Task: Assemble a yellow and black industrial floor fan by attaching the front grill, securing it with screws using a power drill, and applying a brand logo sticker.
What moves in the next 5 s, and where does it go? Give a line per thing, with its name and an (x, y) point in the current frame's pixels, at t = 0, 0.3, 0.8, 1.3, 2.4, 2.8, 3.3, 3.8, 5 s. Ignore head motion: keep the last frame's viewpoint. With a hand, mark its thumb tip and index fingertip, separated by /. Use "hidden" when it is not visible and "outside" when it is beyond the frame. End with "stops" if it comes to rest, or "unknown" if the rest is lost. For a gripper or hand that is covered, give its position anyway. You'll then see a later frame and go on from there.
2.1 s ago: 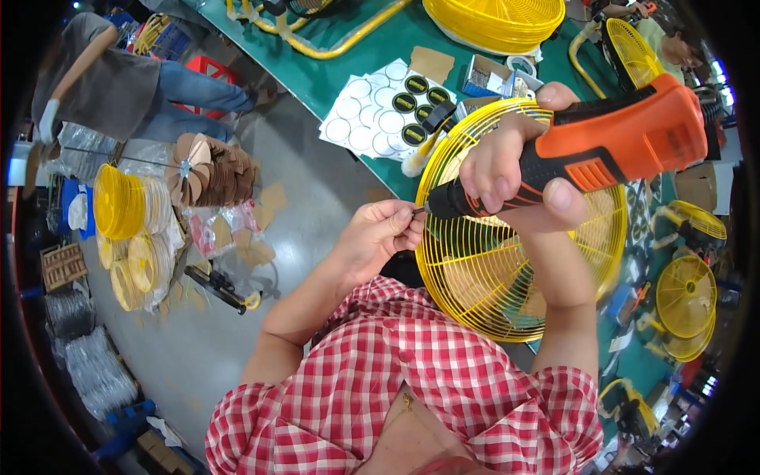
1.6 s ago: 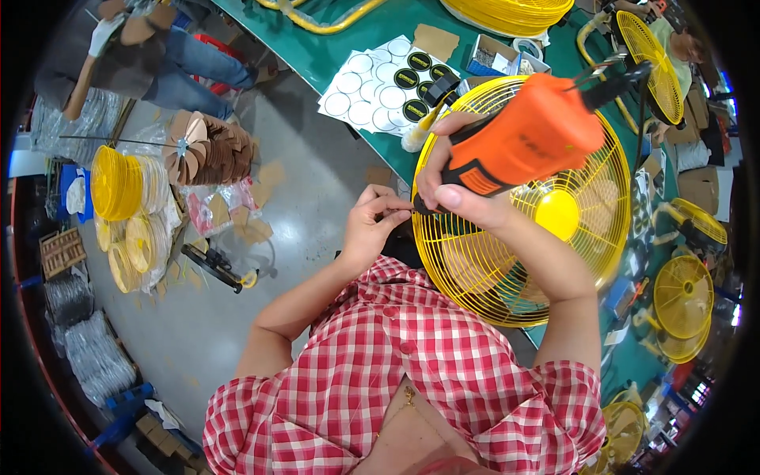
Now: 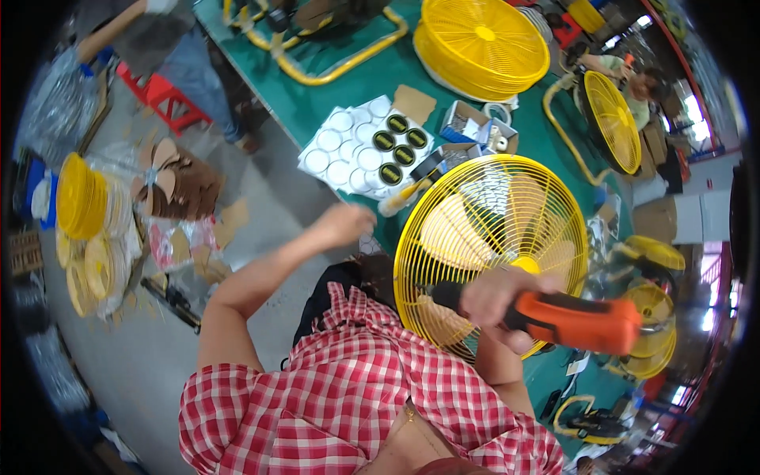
orange and black power drill: (544, 316) (575, 409) (557, 474) (567, 473) (529, 451) (520, 452) (499, 442) (507, 437) (577, 449)
small screw: hidden hidden hidden hidden (453, 371) (450, 372) (470, 344) hidden hidden
left hand: (374, 231)/(375, 225) (442, 167)/(446, 165) (460, 196)/(464, 194) (425, 94)/(430, 99) (448, 369)/(454, 369) (447, 367)/(452, 370) (468, 343)/(474, 344) (449, 342)/(450, 335) (512, 346)/(511, 348)
right hand: (497, 350)/(545, 285) (570, 427)/(610, 377) outside/(587, 463) outside/(596, 450) (518, 471)/(558, 436) (503, 468)/(545, 439) (476, 439)/(522, 431) (485, 426)/(524, 420) (568, 466)/(609, 435)

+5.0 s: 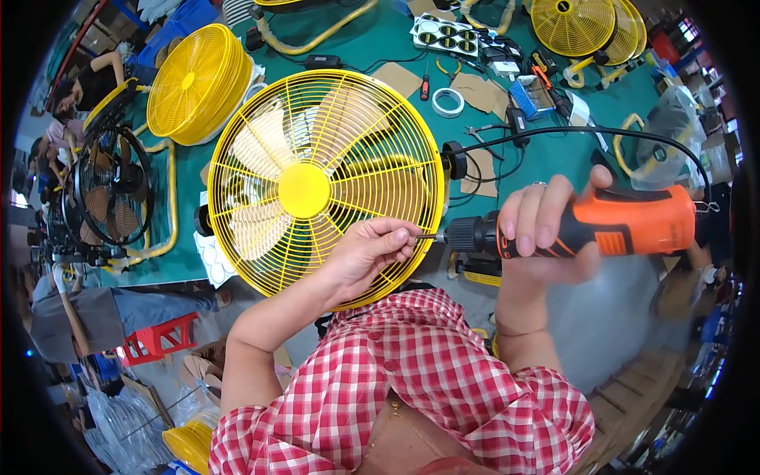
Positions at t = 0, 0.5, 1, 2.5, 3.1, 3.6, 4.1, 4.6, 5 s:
orange and black power drill: (576, 227) (579, 200) (600, 177) (621, 137) (640, 113) (528, 16) (463, 10) (415, 24) (484, 33)
small screw: (419, 236) (428, 233) (457, 162) hidden hidden hidden hidden hidden hidden
small screw: hidden hidden hidden hidden (452, 167) (400, 84) hidden hidden hidden
left hand: (402, 232)/(415, 230) (415, 225)/(428, 231) (450, 163)/(458, 158) (441, 131)/(444, 126) (442, 166)/(448, 162) (374, 84)/(404, 79) (367, 86)/(390, 86) (382, 85)/(383, 79) (333, 75)/(338, 60)
right hand: (596, 255)/(599, 159) (590, 240)/(588, 144) (589, 182)/(599, 128) (631, 147)/(618, 89) (651, 147)/(624, 57) (471, 18)/outside (401, 29)/outside (369, 60)/(362, 25) (463, 34)/(472, 29)

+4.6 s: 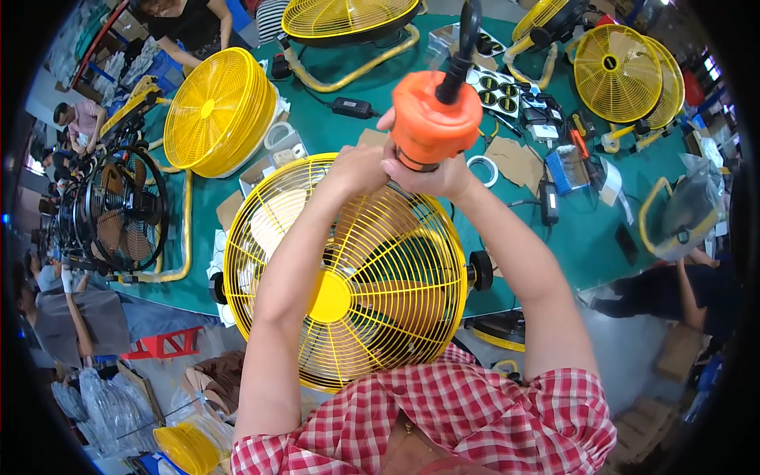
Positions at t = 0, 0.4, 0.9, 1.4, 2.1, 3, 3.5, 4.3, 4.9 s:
orange and black power drill: (432, 125) (500, 115) (525, 189) hidden hidden hidden hidden (483, 192) (483, 192)
sheet of round logo stickers: hidden hidden (230, 269) (288, 236) (243, 255) (230, 237) (245, 240) (254, 251) (254, 251)
round black logo sticker: hidden hidden hidden hidden hidden (256, 240) (295, 210) (330, 277) (344, 288)
left hand: (394, 166)/(396, 155) (348, 164)/(354, 145) (216, 320)/(216, 312) (278, 247)/(253, 255) (230, 266)/(232, 258) (229, 285)/(232, 269) (246, 257)/(249, 251) (331, 282)/(333, 272) (343, 290)/(345, 282)
right hand: (383, 175)/(379, 128) (480, 117)/(489, 108) (511, 189)/(516, 188) (518, 190)/(524, 169) (252, 283)/(244, 273) (259, 254)/(258, 249) (308, 212)/(308, 210) (341, 306)/(340, 298) (376, 287)/(376, 281)

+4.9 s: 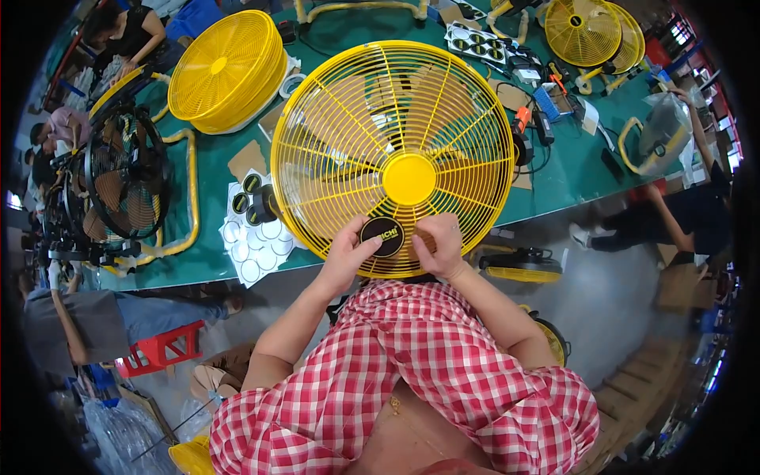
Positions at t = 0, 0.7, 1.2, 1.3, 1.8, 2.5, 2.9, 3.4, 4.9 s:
yellow and black floor fan: (395, 164) (395, 164) (395, 164) (395, 164) (395, 164) (395, 164) (390, 157) (386, 162) (409, 84)
round black logo sticker: (381, 236) (418, 219) (409, 195) (407, 189) (403, 183) (401, 181) (399, 197) hidden hidden
left hand: (380, 239)/(381, 229) (379, 216)/(378, 204) (385, 202)/(384, 204) (383, 196)/(380, 200) (380, 190)/(376, 192) (383, 188)/(370, 196) (441, 258)/(428, 259) (428, 241)/(415, 244) (395, 73)/(375, 64)
right hand: (419, 233)/(423, 223) (444, 222)/(443, 223) (433, 194)/(432, 198) (429, 186)/(429, 190) (424, 181)/(426, 185) (418, 176)/(441, 188) (517, 91)/(515, 105) (370, 101)/(363, 105) (409, 121)/(406, 113)

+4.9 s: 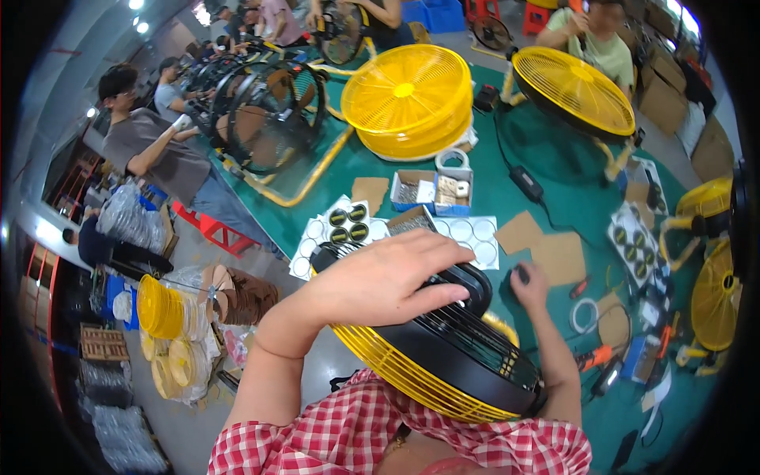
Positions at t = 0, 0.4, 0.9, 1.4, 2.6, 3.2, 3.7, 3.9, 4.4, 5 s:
yellow and black floor fan: (427, 338) (447, 342) (439, 349) (435, 336) (436, 352) (439, 346) (432, 340) (426, 332) (434, 297) (421, 295)
round black logo sticker: hidden hidden hidden hidden hidden hidden hidden hidden (381, 291) (406, 335)
black and red battery pack: (520, 278) (497, 236) (467, 257) (476, 257) (461, 265) (460, 259) (494, 256) (512, 277) stops
left hand: (460, 293)/(466, 257) (442, 278)/(461, 248) (448, 286)/(464, 253) (456, 286)/(472, 249) (446, 281)/(461, 250) (448, 277)/(466, 248) (434, 268)/(451, 246) (429, 249)/(440, 232) (425, 215)/(441, 201) (433, 429)/(439, 427)
right hand: (517, 273)/(523, 263) (516, 229)/(497, 201) (468, 262)/(451, 238) (478, 259)/(452, 244) (473, 263)/(447, 241) (484, 272)/(453, 237) (485, 269)/(504, 244) (503, 284)/(514, 271) (473, 429)/(470, 426) (485, 455)/(485, 454)

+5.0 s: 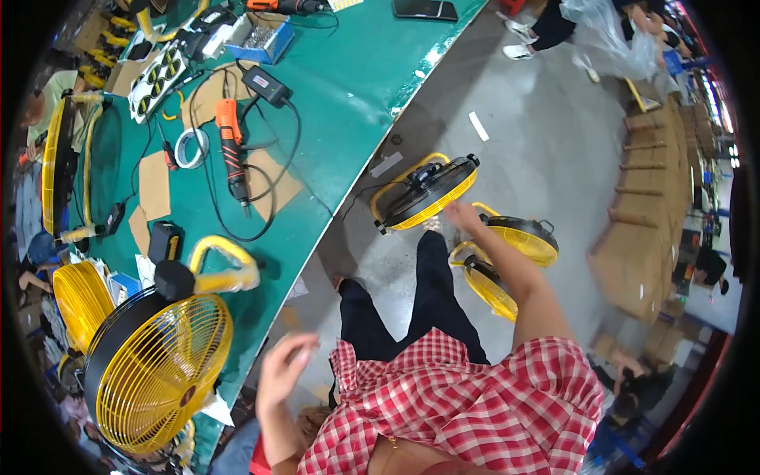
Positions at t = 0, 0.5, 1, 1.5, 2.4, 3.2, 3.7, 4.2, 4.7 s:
yellow and black floor fan: (160, 368) (160, 368) (160, 368) (160, 368) (160, 368) (160, 368) (160, 368) (168, 378) (207, 408)
yellow and black floor fan: (427, 192) (433, 195) (464, 183) (483, 184) (518, 191) hidden hidden hidden hidden
thin black power cable: (338, 214) (338, 214) (362, 192) (346, 206) (346, 199) (178, 385) (42, 295) (129, 357) (122, 377)
left hand: (308, 358)/(313, 344) (390, 227)/(390, 227) (418, 189)/(415, 194) (371, 195)/(366, 194) (393, 254)/(390, 251) unknown
right hand: (443, 213)/(444, 210) (426, 202)/(427, 197) (466, 208)/(470, 202) (492, 199)/(494, 201) (542, 177)/(543, 174) (366, 242)/(355, 246) (38, 236)/(36, 214) (82, 399)/(72, 374) (122, 463)/(93, 414)

